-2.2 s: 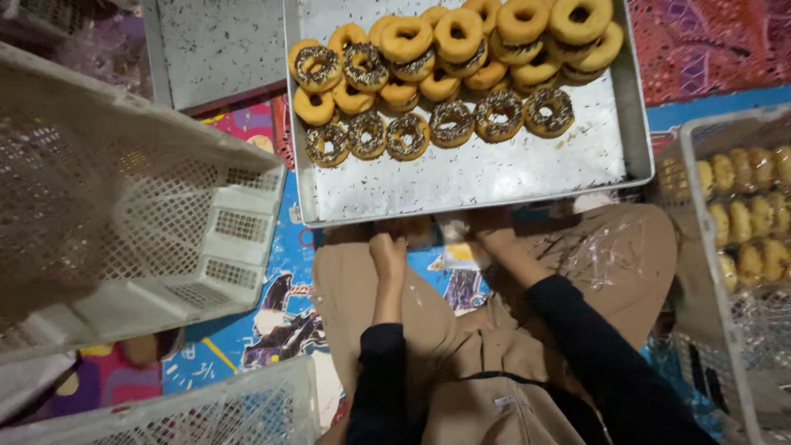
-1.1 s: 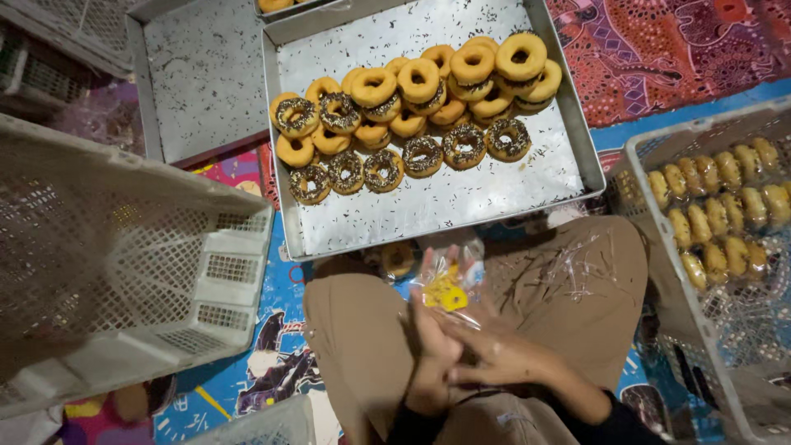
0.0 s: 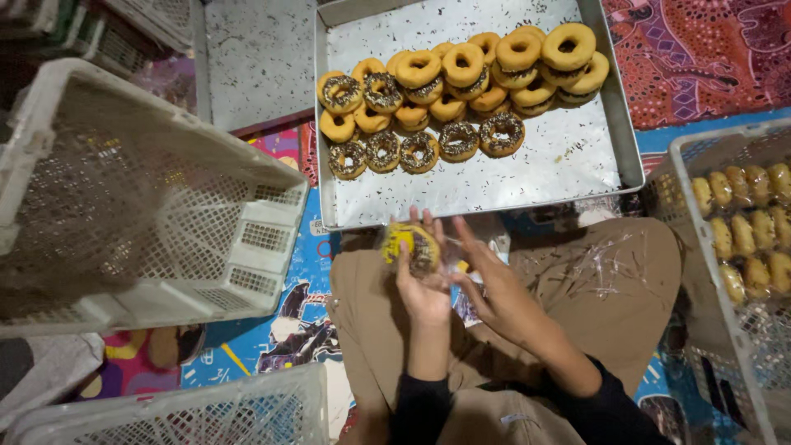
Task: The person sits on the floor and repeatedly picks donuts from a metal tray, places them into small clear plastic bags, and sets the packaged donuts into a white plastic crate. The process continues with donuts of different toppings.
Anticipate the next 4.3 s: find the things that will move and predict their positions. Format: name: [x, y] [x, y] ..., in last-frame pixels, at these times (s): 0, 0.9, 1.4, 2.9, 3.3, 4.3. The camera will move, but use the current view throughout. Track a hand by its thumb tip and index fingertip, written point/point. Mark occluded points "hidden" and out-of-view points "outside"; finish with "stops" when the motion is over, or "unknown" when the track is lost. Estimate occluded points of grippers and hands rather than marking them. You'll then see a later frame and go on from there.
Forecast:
chocolate sprinkle donut: [418, 248] [492, 302] [431, 339] [762, 241] outside hidden
clear bag with yellow logo: [405, 245] [493, 304] [432, 344] [786, 233] outside hidden
left hand: [406, 250]/[405, 219] [489, 319]/[482, 313] [403, 295]/[404, 290] [501, 273]/[492, 238] [422, 262]/[430, 251] [423, 260]/[434, 258]
right hand: [451, 286]/[456, 223] [500, 340]/[493, 321] [501, 329]/[489, 290] [739, 255]/outside outside [780, 270]/[731, 260]

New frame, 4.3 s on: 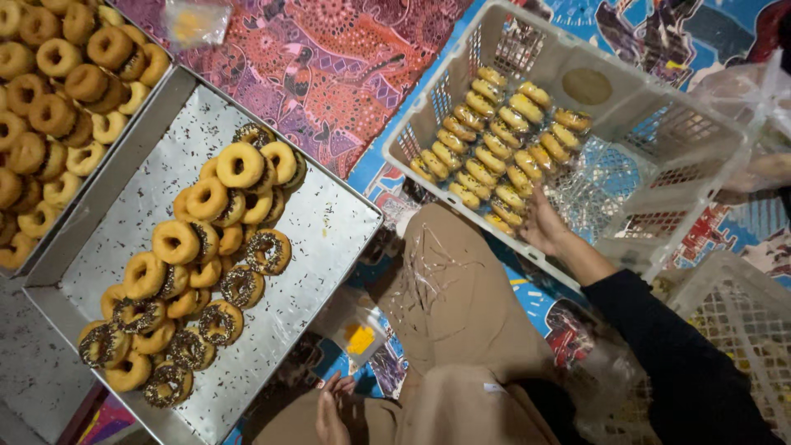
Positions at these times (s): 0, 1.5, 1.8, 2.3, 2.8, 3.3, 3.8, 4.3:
clear bag with yellow logo: hidden hidden hidden hidden hidden [367, 343] [355, 341] [324, 394]
left hand: [323, 391]/[335, 372] [340, 394]/[351, 376] [343, 392]/[352, 376] [341, 394]/[350, 379] [342, 384]/[345, 371] [351, 358]/[345, 354] [332, 366]/[321, 371] outside/[270, 438]
right hand: [539, 183]/[515, 189] [598, 124]/[569, 115] [535, 185]/[555, 169] [540, 184]/[534, 175] [558, 190]/[569, 188] [423, 322]/[419, 313] [337, 337]/[337, 330] outside/[312, 422]

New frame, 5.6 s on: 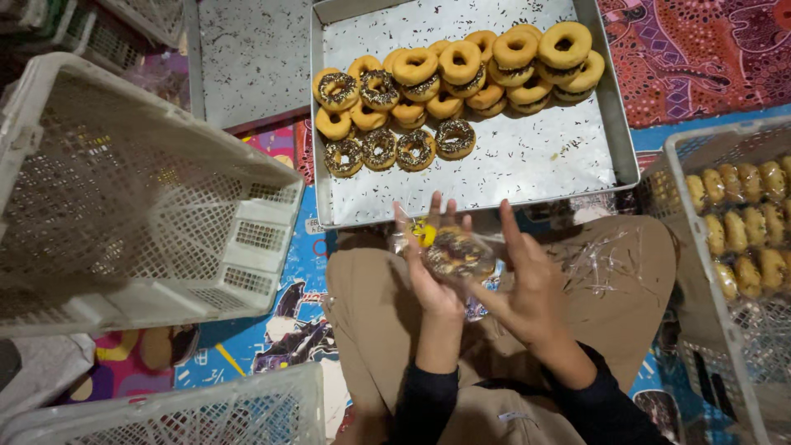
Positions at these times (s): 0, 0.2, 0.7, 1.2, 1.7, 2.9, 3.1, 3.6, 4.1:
chocolate sprinkle donut: [457, 253] [431, 243] [457, 265] [491, 293] [431, 309] hidden hidden [423, 234] [423, 234]
chocolate sprinkle donut: [454, 138] [454, 138] [454, 138] [454, 138] [454, 138] [454, 138] [454, 138] [454, 136] [459, 256]
clear bag with yellow logo: [433, 240] [424, 243] [453, 277] [491, 294] [431, 315] hidden hidden [423, 234] [423, 234]
clear bag with yellow logo: hidden hidden hidden hidden [480, 247] [471, 231] [491, 232] [390, 258] [398, 245]
left hand: [405, 239]/[404, 205] [436, 250]/[430, 201] [440, 262]/[446, 246] [485, 306]/[473, 306] [411, 258]/[412, 256] [471, 234]/[463, 232] [507, 268]/[509, 241] [365, 253]/[374, 243] [368, 239]/[377, 219]
right hand: [464, 278]/[513, 203] [456, 276]/[500, 196] [482, 306]/[457, 256] [487, 333]/[485, 313] [503, 301]/[491, 263] [477, 256]/[471, 243] [495, 269]/[487, 241] [443, 160]/[472, 123] [471, 266]/[502, 193]

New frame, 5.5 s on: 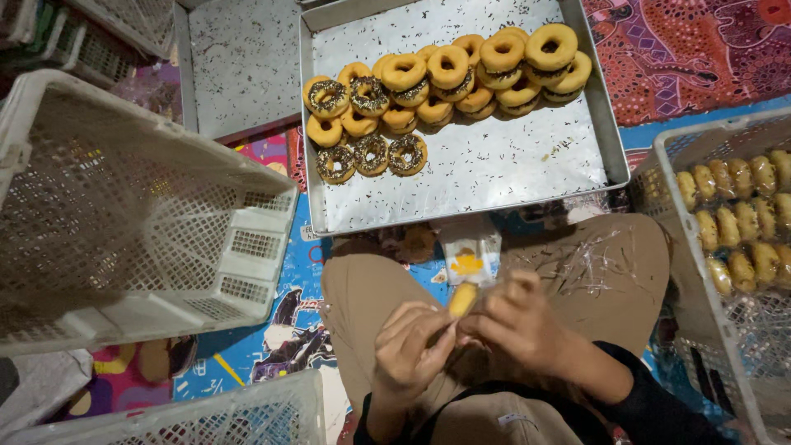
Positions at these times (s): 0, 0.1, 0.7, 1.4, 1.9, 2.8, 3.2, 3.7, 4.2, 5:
chocolate sprinkle donut: [462, 299] [453, 306] [404, 280] [411, 238] stops
chocolate sprinkle donut: [407, 155] [407, 155] [407, 155] [407, 155] [407, 155] [397, 204] [394, 263] [380, 290] [407, 287] [453, 283]
clear bag with yellow logo: [465, 300] [456, 306] [404, 280] [411, 238] stops
clear bag with yellow logo: hidden hidden [470, 248] [456, 249] [489, 232] [343, 250] [372, 255] [355, 297] [418, 282] [453, 283]
left hand: [454, 326]/[451, 320] [444, 328]/[443, 318] [386, 277]/[379, 279] [400, 245]/[392, 237] [485, 277]/[484, 247] [322, 261]/[337, 240] [353, 267]/[351, 236] [365, 307]/[357, 247] [389, 273]/[392, 253] [445, 315]/[443, 307]
right hand: [475, 335]/[470, 319] [501, 304]/[499, 288] [422, 276]/[425, 281] [451, 223]/[454, 207] [486, 272]/[479, 247] [400, 217]/[402, 147] [405, 287]/[409, 214] [421, 305]/[434, 233] [444, 293]/[415, 255] [461, 331]/[459, 306]

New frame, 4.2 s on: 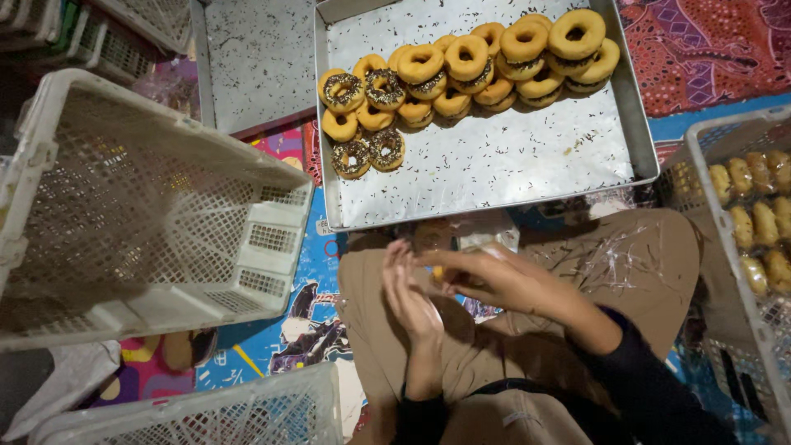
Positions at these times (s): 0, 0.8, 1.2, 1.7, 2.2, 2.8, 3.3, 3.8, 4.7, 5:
chocolate sprinkle donut: [417, 286] [465, 281] [431, 315] [415, 304] [399, 249] [424, 243] stops
chocolate sprinkle donut: [384, 150] [384, 150] [384, 150] [384, 150] [384, 150] [384, 150] [384, 150] [384, 150] [421, 280] [397, 256]
clear bag with yellow logo: [429, 279] [465, 282] [430, 324] [413, 311] [399, 249] [424, 242] stops
clear bag with yellow logo: hidden hidden hidden hidden hidden [472, 251] [474, 253] [485, 236] [359, 248] [381, 252]
left hand: [400, 270]/[403, 250] [456, 316]/[454, 308] [399, 280]/[403, 282] [397, 260]/[398, 261] [379, 251]/[376, 252] [406, 246]/[400, 251] [436, 239]/[421, 233] [435, 280]/[422, 242] [333, 257]/[340, 231] [385, 255]/[375, 228]
right hand: [455, 292]/[425, 253] [473, 331]/[470, 306] [528, 285]/[518, 269] [434, 285]/[422, 282] [426, 244]/[423, 240] [459, 242]/[466, 238] [483, 243]/[483, 238] [464, 280]/[464, 235] [410, 293]/[429, 227] [419, 283]/[413, 226]

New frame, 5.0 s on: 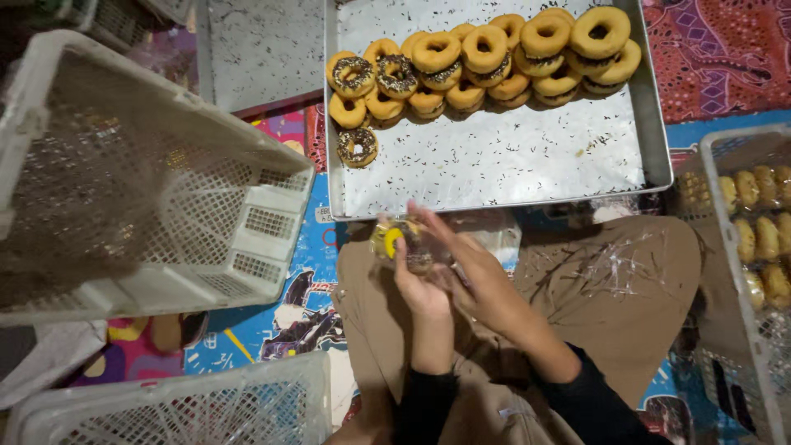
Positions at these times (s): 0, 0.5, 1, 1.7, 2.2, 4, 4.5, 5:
chocolate sprinkle donut: [410, 246] [497, 349] [507, 289] [442, 288] [429, 268] hidden hidden hidden
clear bag with yellow logo: [398, 241] [496, 352] [506, 291] [443, 295] [429, 270] hidden hidden hidden
left hand: [402, 244]/[393, 216] [461, 292]/[471, 276] [496, 298]/[486, 300] [425, 252]/[423, 251] [416, 276]/[408, 280] [458, 252]/[457, 245] [486, 277]/[464, 256] [498, 250]/[501, 241]
right hand: [438, 274]/[438, 216] [499, 312]/[476, 278] [509, 326]/[500, 306] [468, 278]/[464, 257] [441, 278]/[450, 283] outside [480, 240]/[482, 216] [502, 269]/[495, 255]

